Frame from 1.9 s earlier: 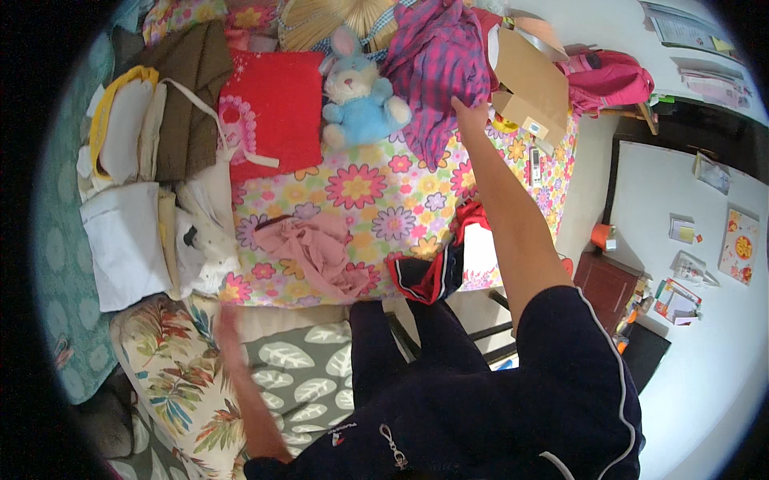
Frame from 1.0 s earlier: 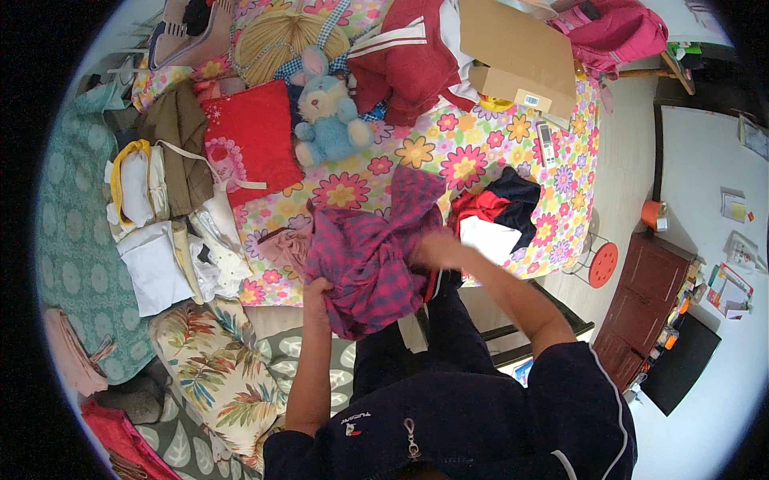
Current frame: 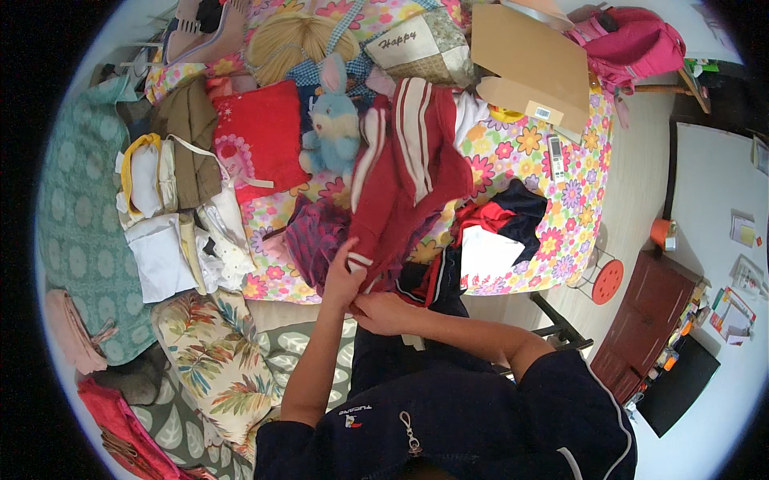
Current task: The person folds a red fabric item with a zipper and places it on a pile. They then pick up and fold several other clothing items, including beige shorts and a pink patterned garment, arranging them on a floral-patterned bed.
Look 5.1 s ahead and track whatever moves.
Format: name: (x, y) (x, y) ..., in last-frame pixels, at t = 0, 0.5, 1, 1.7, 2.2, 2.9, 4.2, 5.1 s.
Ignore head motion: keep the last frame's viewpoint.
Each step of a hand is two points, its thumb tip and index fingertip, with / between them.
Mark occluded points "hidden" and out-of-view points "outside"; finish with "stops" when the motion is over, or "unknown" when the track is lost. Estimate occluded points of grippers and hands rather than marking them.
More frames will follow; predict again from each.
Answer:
red jacket with white stripes: (402, 174) (401, 229) (440, 293) (461, 199) (477, 186) stops
folded green and cream patchwork cloth: (421, 50) (421, 50) (421, 50) (421, 50) (421, 50) (406, 72) (381, 264) (352, 315)
left hand: (363, 271)/(357, 242) (355, 341)/(356, 313) (340, 381)/(328, 369) (443, 209)/(428, 194) (349, 259)/(351, 258) (358, 243)/(362, 243) (361, 303)/(346, 273) (350, 358)/(342, 337)
right hand: (358, 316)/(357, 307) (442, 249)/(436, 216) (550, 333)/(525, 313) (557, 187)/(545, 186) (445, 70)/(461, 54) (437, 86)/(442, 71) (464, 231)/(419, 235) (376, 300)/(372, 285)

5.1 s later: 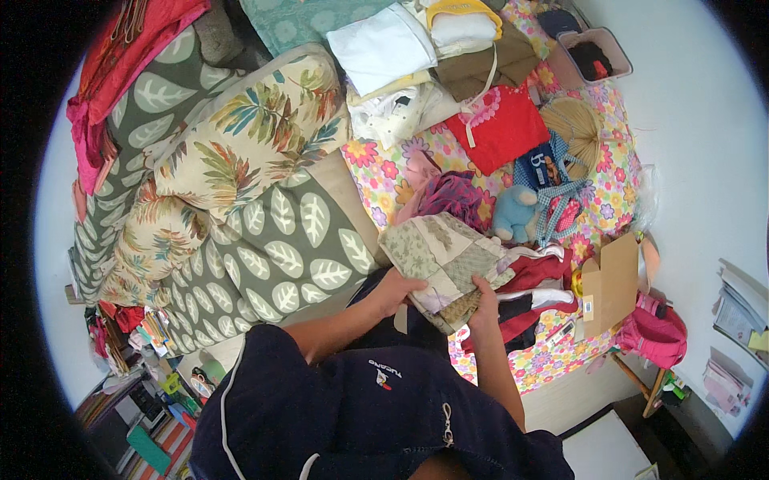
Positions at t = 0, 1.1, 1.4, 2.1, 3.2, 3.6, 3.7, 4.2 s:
pink and purple plaid shirt: (452, 198) (452, 198) (452, 198) (452, 198) (452, 198) (452, 198) (452, 198) (456, 232)
folded green and cream patchwork cloth: (447, 264) (388, 24) (386, 20) outside outside stops
left hand: (426, 283)/(427, 266) (346, 66)/(346, 67) (349, 54)/(354, 61) outside (349, 283)/(347, 279) (342, 181)/(343, 181) (376, 191)/(366, 176) (431, 224)/(427, 209)
right hand: (473, 276)/(470, 266) (466, 234)/(461, 232) (449, 236)/(444, 234) (453, 277)/(451, 276) (441, 293)/(439, 293) (435, 310)/(432, 310) (434, 328)/(431, 327) (429, 359)/(425, 360)

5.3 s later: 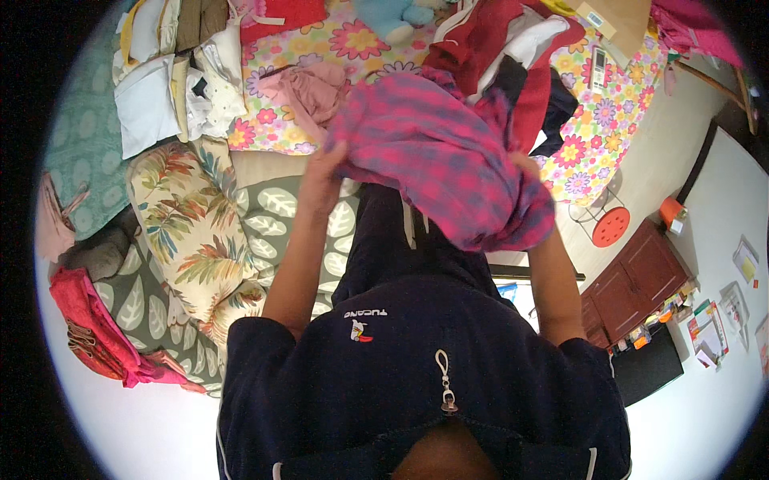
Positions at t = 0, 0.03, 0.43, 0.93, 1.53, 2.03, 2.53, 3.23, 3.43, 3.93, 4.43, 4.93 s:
pink and purple plaid shirt: (439, 162) (439, 156) (419, 128) (405, 239) (422, 399) (545, 364) (558, 380) (604, 324) (612, 366) (600, 320) (631, 243) (576, 295)
left hand: (341, 140)/(353, 124) (326, 136)/(342, 117) (415, 225)/(400, 190) (392, 340)/(391, 328) (221, 351)/(196, 347) (326, 346)/(280, 298) (343, 377)/(337, 303) (467, 342)/(487, 281) (565, 368)/(604, 312) (654, 335)/(641, 309) (569, 321)/(613, 306) (650, 313)/(666, 251)
right hand: (509, 154)/(490, 145) (520, 141)/(499, 134) (576, 138)/(566, 111) (462, 248)/(429, 253) (598, 396)/(595, 368) (723, 366)/(732, 353) (737, 386)/(743, 378) (755, 326)/(764, 316) (736, 389)/(746, 380) (723, 269)/(719, 226) (646, 261)/(645, 236) (682, 294)/(673, 270)

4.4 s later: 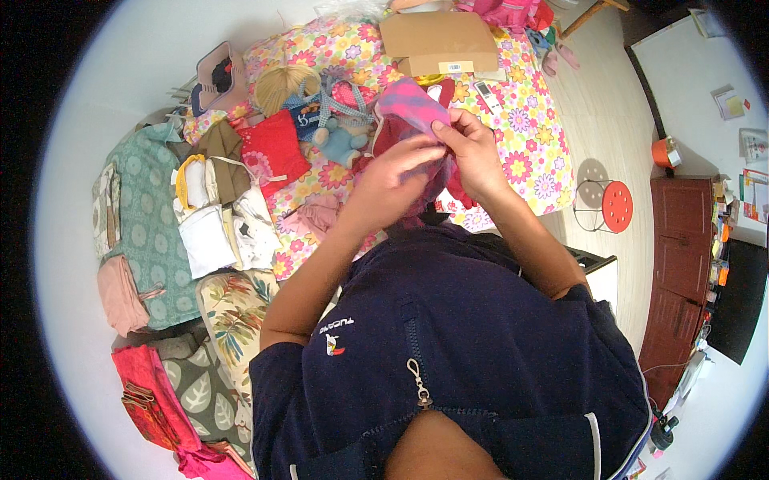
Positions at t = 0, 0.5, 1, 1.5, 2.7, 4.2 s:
pink and purple plaid shirt: (411, 126) (399, 161) (404, 146) (387, 208) (385, 113) (443, 79)
left hand: (419, 177)/(433, 151) (376, 121)/(387, 108) (373, 90)/(380, 85) (356, 93)/(381, 106) outside (314, 35)/(311, 14)
right hand: (435, 123)/(429, 119) (427, 105)/(418, 108) (443, 74)/(424, 92) (367, 130)/(378, 133) (468, 63)/(441, 67) (613, 22)/(606, 25)

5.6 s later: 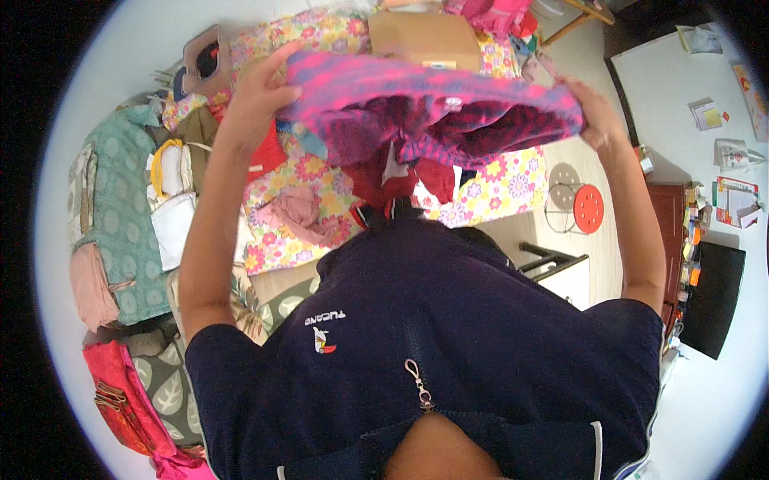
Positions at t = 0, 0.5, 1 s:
pink and purple plaid shirt: (427, 110) (369, 215) (359, 217)
left hand: (295, 97)/(301, 51) (321, 296)/(310, 258) (337, 280)/(334, 262)
right hand: (570, 83)/(555, 82) (500, 240)/(499, 224) (473, 239)/(462, 222)

